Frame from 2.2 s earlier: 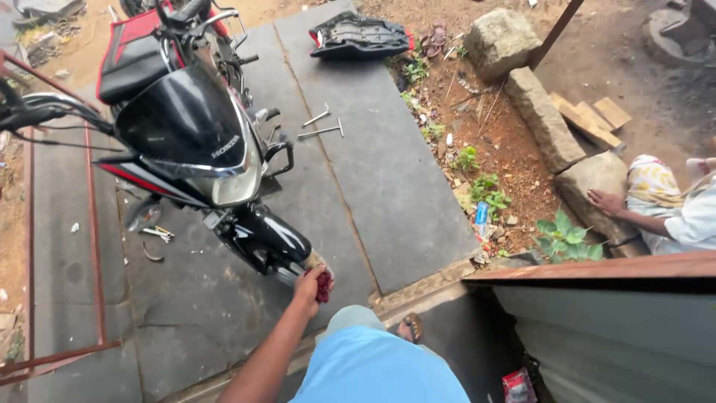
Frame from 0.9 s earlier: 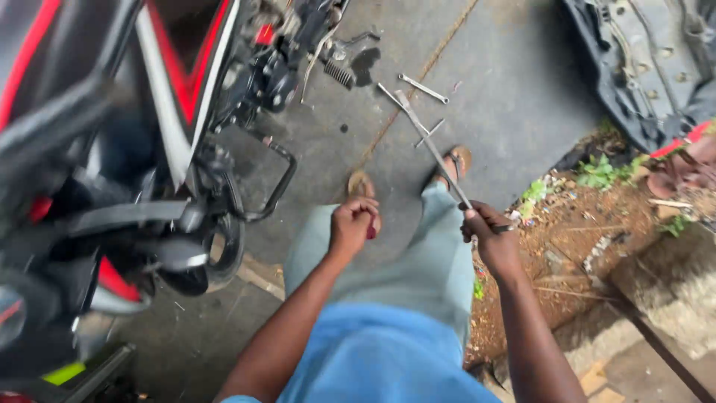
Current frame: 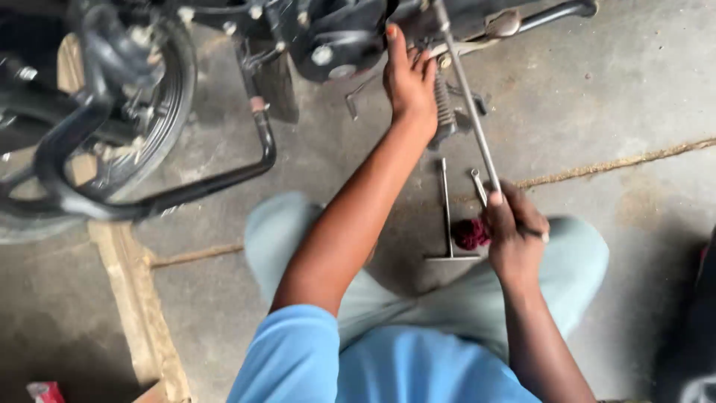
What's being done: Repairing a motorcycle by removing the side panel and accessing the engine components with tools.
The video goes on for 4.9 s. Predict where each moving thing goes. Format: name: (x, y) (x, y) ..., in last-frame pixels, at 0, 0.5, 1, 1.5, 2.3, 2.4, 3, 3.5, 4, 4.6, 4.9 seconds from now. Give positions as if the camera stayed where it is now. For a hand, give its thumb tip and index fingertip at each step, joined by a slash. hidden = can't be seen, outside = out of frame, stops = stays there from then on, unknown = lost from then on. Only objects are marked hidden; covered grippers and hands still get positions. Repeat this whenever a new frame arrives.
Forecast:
large T-handle socket wrench: (471, 112) (456, 112) (456, 101) (459, 105) (448, 111) (452, 114) stops
left hand: (387, 38)/(399, 37) (395, 11)/(424, 17) outside/(411, 32) (427, 30)/(434, 54) (459, 143)/(475, 138) (461, 148)/(479, 135) (463, 145)/(463, 141) (467, 138)/(469, 135) (463, 124)/(469, 117) (462, 120)/(453, 115) (469, 113)/(456, 111)
right hand: (492, 200)/(487, 190) (481, 192)/(473, 186) (481, 185)/(472, 178) (483, 179)/(473, 171) (518, 256)/(519, 250) (533, 252)/(535, 246) (534, 247)/(534, 247) (529, 246)/(530, 247) (538, 247)/(538, 249) (510, 239)/(516, 238) (463, 206)/(483, 190)

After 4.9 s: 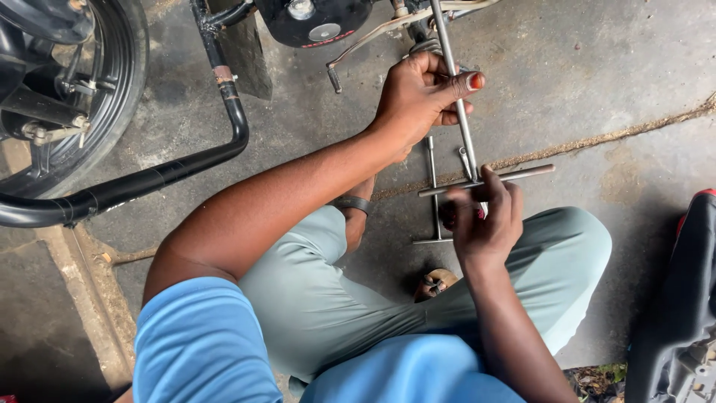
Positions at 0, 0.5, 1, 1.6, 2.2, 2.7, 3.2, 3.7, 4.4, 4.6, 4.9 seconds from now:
large T-handle socket wrench: (455, 84) (457, 87) (499, 133) (461, 150) (467, 153) (466, 156) stops
left hand: (478, 79)/(459, 77) (462, 79)/(467, 79) (483, 153)/(495, 131) (450, 120)/(445, 120) (461, 125)/(447, 120) (457, 126)/(448, 121) (453, 127)/(445, 122) (455, 127)/(446, 124) (451, 127)/(449, 121) (454, 123)/(451, 118) (456, 125)/(451, 119)
right hand: (466, 187)/(489, 169) (475, 198)/(512, 177) (509, 210)/(511, 196) (463, 162)/(465, 150) (486, 162)/(467, 164) (479, 173)/(472, 182) (472, 174)/(473, 183) (473, 180)/(472, 185) (459, 187)/(450, 196) (457, 185)/(480, 181) (474, 177)/(459, 194)

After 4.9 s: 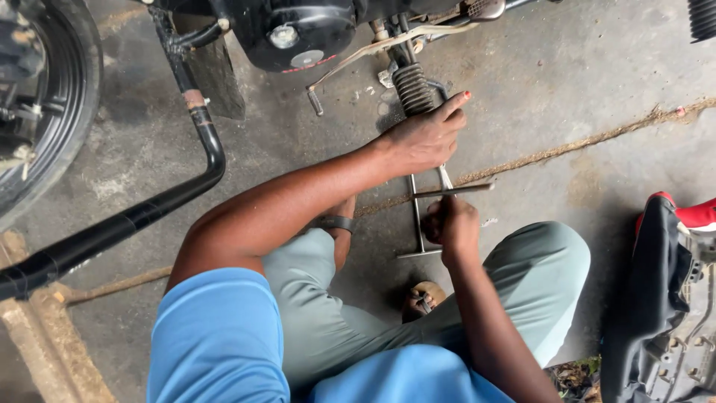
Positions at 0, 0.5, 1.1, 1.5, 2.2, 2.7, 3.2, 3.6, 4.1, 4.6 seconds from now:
large T-handle socket wrench: (443, 174) (443, 174) (447, 174) (448, 183) (503, 130) (432, 100) (434, 100) (428, 100) (435, 89) (440, 96)
left hand: (436, 144)/(430, 137) (441, 149)/(433, 140) (442, 148)/(433, 142) (452, 155)/(471, 149) (479, 127)/(497, 102) (422, 69)/(443, 53) (440, 147)/(470, 126) (450, 150)/(472, 132) (457, 126)/(469, 114) (447, 108)/(463, 114)
right hand: (455, 193)/(442, 210) (450, 195)/(443, 211) (462, 179)/(450, 197) (460, 195)/(450, 191) (538, 255)/(544, 237) (462, 218)/(469, 194) (467, 220)/(454, 211) (491, 269)/(469, 268) (502, 268)/(490, 262) (492, 265)/(489, 256)

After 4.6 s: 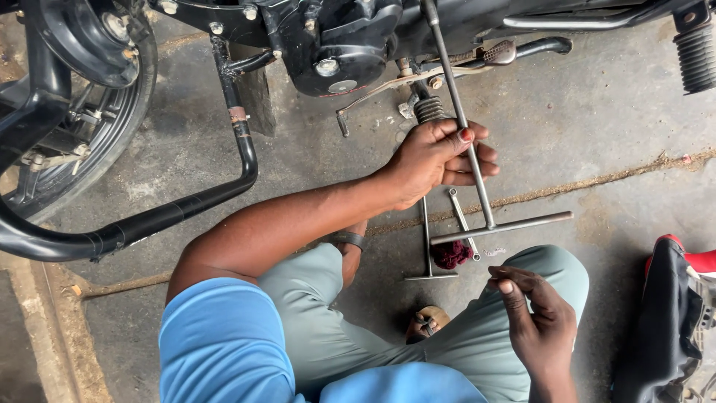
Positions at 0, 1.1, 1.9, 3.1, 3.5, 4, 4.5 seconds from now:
large T-handle socket wrench: (461, 121) (507, 166) (455, 189) (446, 169) (458, 168) (463, 137) (465, 145)
left hand: (467, 131)/(481, 138) (465, 166)/(472, 133) (456, 165)/(442, 166) (464, 264)/(511, 216) (506, 286)/(564, 236) (470, 148)/(474, 91) (476, 225)/(510, 167)
right hand: (502, 280)/(499, 272) (525, 247)/(514, 233) (459, 187)/(457, 179) (437, 206)/(450, 179) (471, 226)/(475, 214) (483, 204)/(479, 199) (470, 215)/(483, 211)

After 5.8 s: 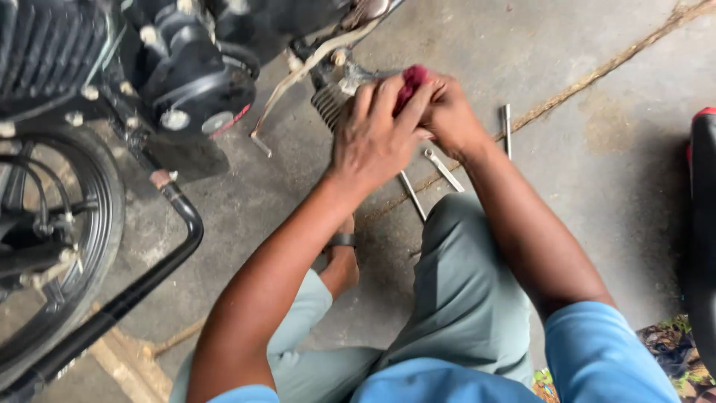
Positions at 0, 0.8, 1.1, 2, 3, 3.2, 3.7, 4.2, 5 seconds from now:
maroon rag: (413, 85) (389, 127) (377, 126) (380, 126) (418, 251) (609, 329) outside outside hidden
left hand: (415, 127)/(419, 92) (389, 114)/(388, 97) (384, 114)/(383, 96) (391, 128)/(385, 121) (457, 193)/(453, 135) (439, 230)/(411, 177) outside outside outside
right hand: (408, 108)/(401, 96) outside outside (529, 176)/(532, 151) (430, 225)/(423, 224) (644, 340)/(615, 312) unknown

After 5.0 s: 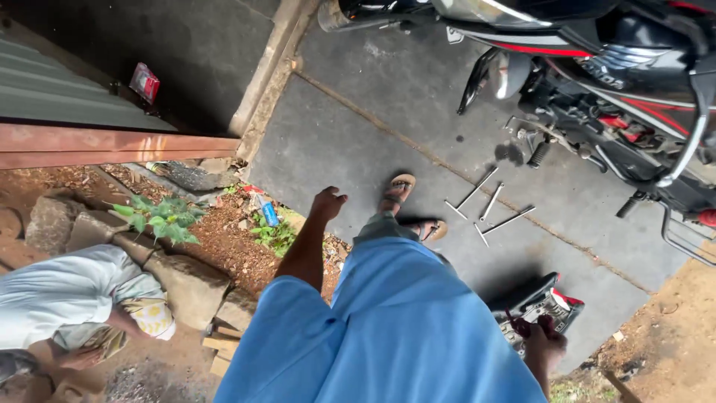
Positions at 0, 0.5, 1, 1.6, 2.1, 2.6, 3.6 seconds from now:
maroon rag: (533, 328) (525, 355) (463, 378) (541, 377) outside outside outside
left hand: (349, 194)/(338, 187) (448, 187)/(448, 165) (699, 88)/(644, 88) (705, 51)/(624, 40) (653, 172)/(686, 175) outside/(708, 344) outside
right hand: (535, 321)/(549, 329) (525, 354)/(533, 343) (469, 381)/(469, 377) (547, 382)/(546, 379) outside outside outside

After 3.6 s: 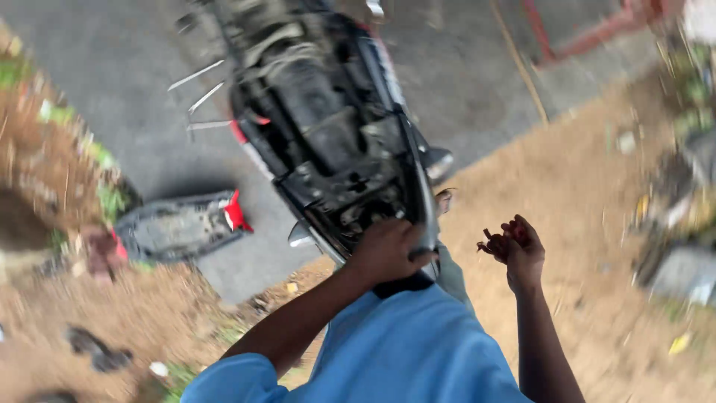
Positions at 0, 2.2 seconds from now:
left hand: (432, 253)/(414, 228) (524, 49)/(519, 48)

